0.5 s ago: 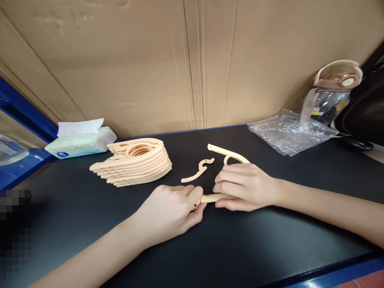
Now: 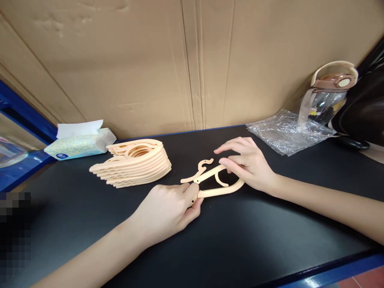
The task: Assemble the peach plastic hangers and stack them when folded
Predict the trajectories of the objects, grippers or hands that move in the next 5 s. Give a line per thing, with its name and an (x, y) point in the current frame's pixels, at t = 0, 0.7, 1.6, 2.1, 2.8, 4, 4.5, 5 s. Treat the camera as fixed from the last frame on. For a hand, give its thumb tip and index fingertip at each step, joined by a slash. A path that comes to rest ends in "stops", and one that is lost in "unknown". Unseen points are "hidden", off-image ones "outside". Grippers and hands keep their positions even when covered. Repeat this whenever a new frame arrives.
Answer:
peach folding hanger body: (227, 181) (229, 176) (230, 176) (230, 176) (225, 178) (213, 199) (202, 209) (192, 195)
small peach hanger end piece: (197, 173) (197, 173) (197, 173) (197, 173) (197, 173) (197, 173) (201, 160) (208, 160)
small peach hanger end piece: (193, 202) (180, 174) (214, 178) (216, 178) (204, 172) (194, 188) (196, 176) (196, 176)
left hand: (196, 195)/(188, 204) (199, 205)/(205, 207) (199, 200)/(211, 203) (210, 210)/(212, 199) (199, 194)/(208, 197) (200, 191)/(195, 189) (195, 190)/(199, 187) (193, 184)/(200, 184)
right hand: (221, 160)/(229, 174) (219, 156)/(217, 163) (219, 155)/(214, 157) (218, 157)/(213, 159) (216, 164)/(213, 169) (221, 211)/(208, 188) (213, 172)/(210, 164) (224, 158)/(216, 165)

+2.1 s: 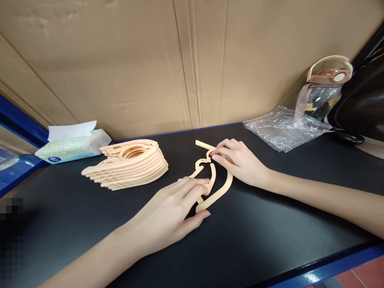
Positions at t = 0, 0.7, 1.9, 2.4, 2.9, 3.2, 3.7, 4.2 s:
peach folding hanger body: (227, 174) (222, 177) (210, 199) (199, 209) (189, 196) (193, 191) (193, 200) (192, 193)
small peach hanger end piece: (197, 170) (197, 170) (197, 170) (197, 159) (204, 159) (208, 156) (219, 166) (215, 164)
small peach hanger end piece: (212, 178) (200, 172) (190, 188) (193, 177) stops
left hand: (207, 211)/(209, 199) (196, 195)/(205, 197) (196, 191)/(191, 189) (192, 190)/(196, 187) (189, 184)/(197, 184) (197, 192)/(204, 186) (203, 206)/(210, 199) (197, 197)/(194, 206)
right hand: (214, 156)/(209, 158) (212, 163)/(209, 168) (218, 211)/(205, 188) (209, 172)/(206, 163) (221, 157)/(213, 164) (214, 162)/(213, 165) (212, 168)/(221, 167) (215, 159)/(220, 165)

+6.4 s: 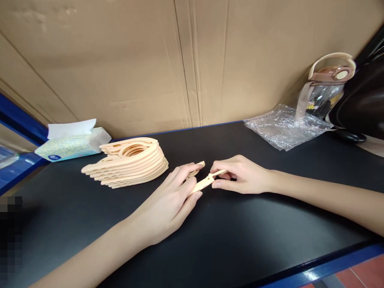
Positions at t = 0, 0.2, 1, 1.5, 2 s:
small peach hanger end piece: (219, 173) (219, 173) (219, 178) (219, 180) (222, 182)
left hand: (199, 192)/(203, 192) (200, 193)/(204, 191) (201, 194)/(209, 187) (201, 195)/(210, 185) (201, 195)/(209, 192)
right hand: (212, 186)/(216, 182) (212, 186)/(218, 183) (214, 185)/(222, 186) stops

